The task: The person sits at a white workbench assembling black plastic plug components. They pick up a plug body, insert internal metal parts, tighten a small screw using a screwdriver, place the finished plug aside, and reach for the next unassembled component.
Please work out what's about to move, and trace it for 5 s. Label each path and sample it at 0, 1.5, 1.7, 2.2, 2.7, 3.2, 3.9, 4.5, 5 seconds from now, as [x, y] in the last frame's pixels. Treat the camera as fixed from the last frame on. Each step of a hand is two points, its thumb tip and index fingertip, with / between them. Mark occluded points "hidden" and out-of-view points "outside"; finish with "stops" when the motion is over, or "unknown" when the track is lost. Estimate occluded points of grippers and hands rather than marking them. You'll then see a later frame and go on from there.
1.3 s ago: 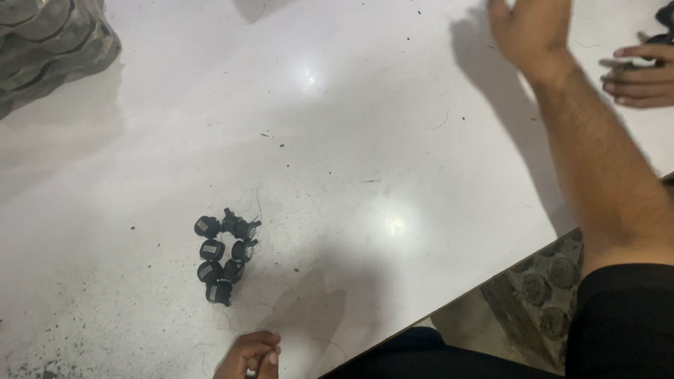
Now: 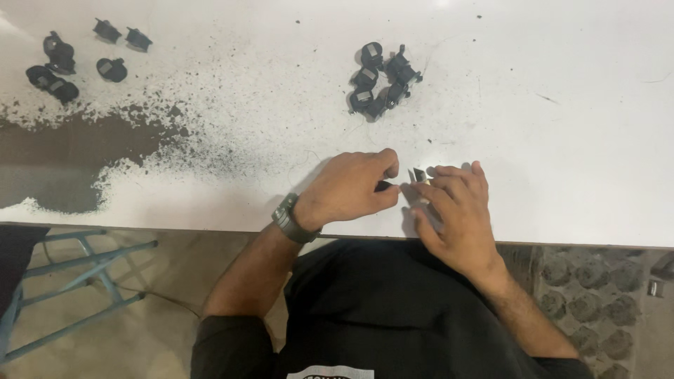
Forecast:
small snips with yellow band: [419, 179] [431, 228] [429, 228] [425, 229] [421, 231] [416, 219] [443, 217] [425, 197] [428, 198]
black plastic plug component: [383, 186] [414, 192] [411, 192] [409, 192] [404, 191] [401, 193] [407, 210] [419, 209] [422, 208]
left hand: [392, 188]/[386, 176] [402, 214]/[401, 204] [399, 213]/[399, 203] [405, 211]/[403, 205] [400, 211]/[395, 205] [397, 213]/[398, 206] [390, 221]/[388, 212] [401, 216]/[400, 206] [403, 226]/[403, 216]
right hand: [418, 213]/[419, 190] [420, 224]/[429, 216] [418, 222]/[423, 215] [415, 220]/[420, 218] [415, 228]/[422, 226] [415, 218]/[417, 221] [435, 230]/[430, 223] [409, 227]/[417, 207] [409, 227]/[423, 211]

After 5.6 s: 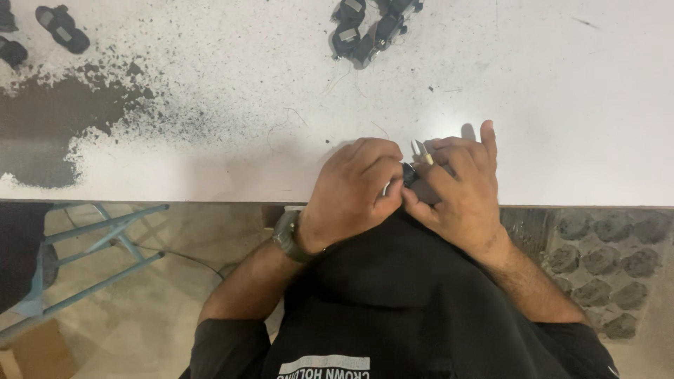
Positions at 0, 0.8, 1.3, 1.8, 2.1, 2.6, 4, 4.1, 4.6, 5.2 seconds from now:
small snips with yellow band: [425, 157] [431, 204] [433, 202] [523, 124] [448, 137] [426, 152] [425, 197] [425, 198] [423, 198] [414, 193]
black plastic plug component: [408, 175] [407, 178] [405, 175] outside outside outside hidden hidden hidden hidden
black plastic plug component: [363, 51] [363, 51] [363, 51] [380, 115] [390, 155] hidden [401, 164] stops
left hand: [396, 180]/[393, 172] [402, 185]/[390, 181] [401, 186]/[394, 180] [376, 65]/[372, 33] [386, 169]/[387, 143] [416, 174]/[413, 164] [391, 182]/[388, 173] [389, 183]/[389, 173] [396, 177]/[390, 169] [389, 178]/[388, 171]
right hand: [403, 190]/[415, 167] [420, 199]/[426, 195] [425, 190]/[427, 187] [517, 143]/[517, 136] [424, 182]/[437, 150] [409, 183]/[421, 162] [414, 189]/[418, 185] [411, 188]/[415, 184] [413, 187]/[418, 185] [411, 185]/[413, 189]

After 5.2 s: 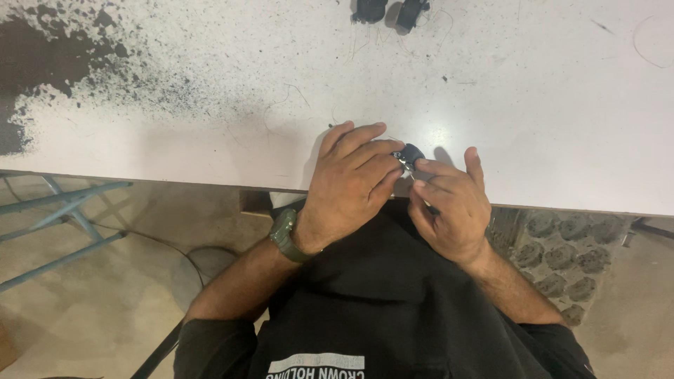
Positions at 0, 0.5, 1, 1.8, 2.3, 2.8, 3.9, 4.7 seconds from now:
small snips with yellow band: [420, 192] [422, 193] [426, 136] [426, 148] [437, 189] [422, 197] [423, 136] [438, 145]
black plastic plug component: [409, 158] [406, 159] [404, 158] [410, 169] [409, 167] [411, 169] [659, 46] [659, 46]
black plastic plug component: [409, 15] [409, 15] [409, 15] [409, 15] [409, 15] [409, 15] [396, 165] [409, 164]
left hand: [396, 174]/[396, 167] [388, 177]/[391, 175] [389, 168]/[387, 144] [403, 173]/[399, 167] [394, 176]/[384, 174] [398, 181]/[389, 175] [384, 177]/[390, 151] [391, 182]/[389, 169]
right hand: [416, 182]/[421, 187] [417, 189]/[415, 185] [407, 177]/[418, 150] [407, 185]/[421, 163] [430, 188]/[445, 185] [412, 195]/[417, 194] [400, 185]/[412, 149] [409, 181]/[424, 157]

